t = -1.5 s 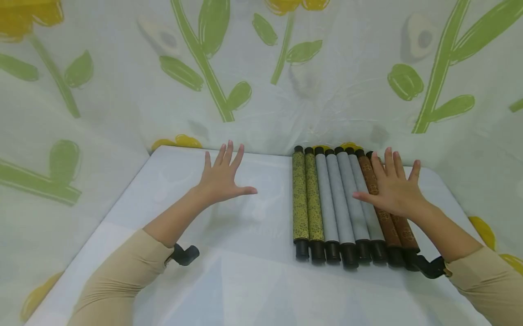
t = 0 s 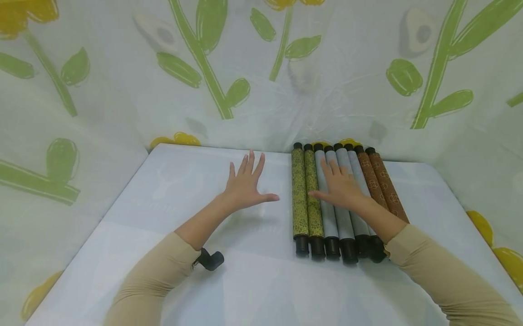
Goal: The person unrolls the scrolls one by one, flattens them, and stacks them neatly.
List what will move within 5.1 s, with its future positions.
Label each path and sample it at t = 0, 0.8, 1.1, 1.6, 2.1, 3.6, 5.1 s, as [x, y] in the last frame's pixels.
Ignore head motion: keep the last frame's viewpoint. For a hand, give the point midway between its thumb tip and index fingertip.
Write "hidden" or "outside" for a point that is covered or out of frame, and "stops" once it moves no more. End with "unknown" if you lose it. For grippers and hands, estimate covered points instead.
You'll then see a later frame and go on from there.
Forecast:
green patterned scroll: [306, 197] [306, 197] [306, 197] [306, 196] [305, 196] [283, 195] [237, 191]
left hand: [269, 176] [292, 187] [295, 182] [299, 185] [301, 188] [281, 188] [235, 185]
right hand: [315, 175] [308, 178] [308, 178] [307, 177] [311, 176] [282, 181] [236, 176]

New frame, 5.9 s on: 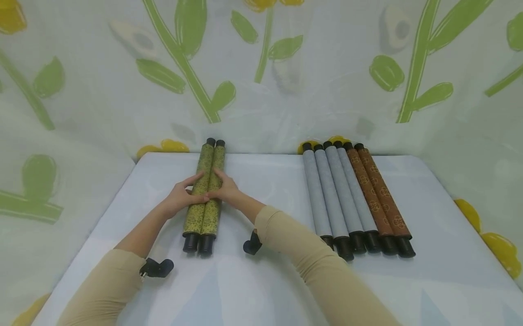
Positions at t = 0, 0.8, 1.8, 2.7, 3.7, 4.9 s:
left hand: [204, 185] [201, 188] [197, 190] [198, 192] [196, 192] [190, 192]
right hand: [207, 181] [209, 187] [218, 188] [224, 188] [226, 188] [234, 188]

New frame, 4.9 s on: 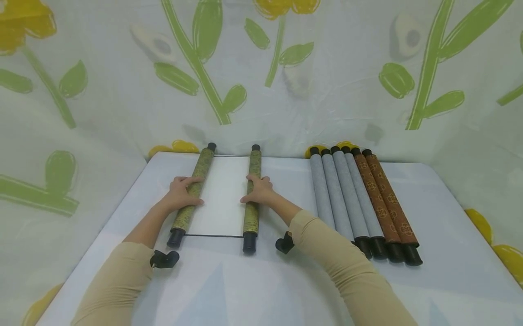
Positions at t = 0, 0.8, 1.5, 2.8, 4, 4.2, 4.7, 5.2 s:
left hand: [199, 190] [200, 193] [193, 190] [189, 189] [179, 189] [179, 188] [181, 191] [175, 188]
right hand: [242, 188] [247, 189] [256, 187] [263, 189] [271, 190] [273, 190] [275, 192] [282, 193]

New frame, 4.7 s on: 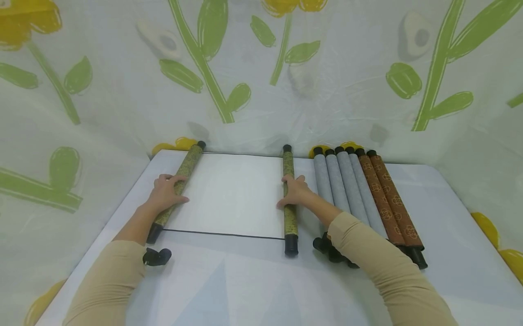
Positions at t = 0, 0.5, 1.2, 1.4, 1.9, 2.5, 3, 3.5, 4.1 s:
left hand: [184, 189] [178, 186] [176, 189] [171, 188] [164, 188] [165, 188] [162, 188] [162, 190] [156, 192]
right hand: [279, 192] [285, 192] [285, 194] [281, 193] [284, 193] [286, 194] [293, 194] stops

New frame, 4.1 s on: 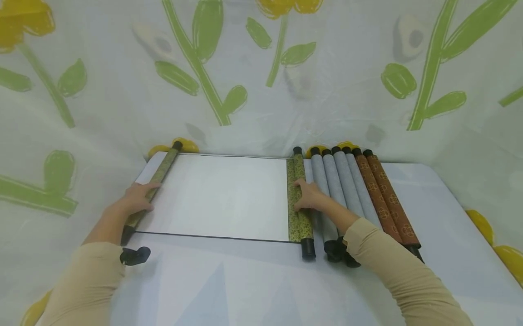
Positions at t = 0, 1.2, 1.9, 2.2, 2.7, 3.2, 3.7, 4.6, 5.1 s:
left hand: [153, 196] [145, 199] [135, 195] [134, 195] [142, 190] [155, 175] [163, 174] [188, 171] [212, 174]
right hand: [293, 196] [293, 196] [293, 196] [293, 196] [298, 189] [314, 179] [328, 180] [331, 187] [331, 189]

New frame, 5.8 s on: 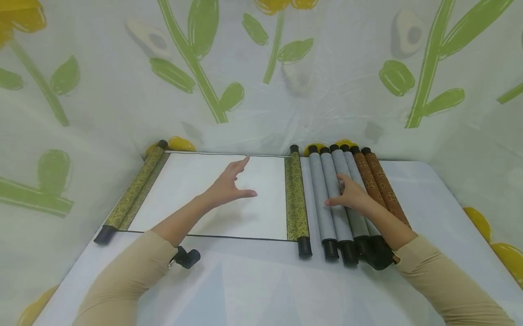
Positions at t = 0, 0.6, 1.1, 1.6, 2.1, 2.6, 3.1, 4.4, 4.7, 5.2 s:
left hand: [251, 175] [278, 175] [287, 179] [300, 183] [314, 181] [320, 178] [323, 182] [327, 187] [327, 184] [329, 180]

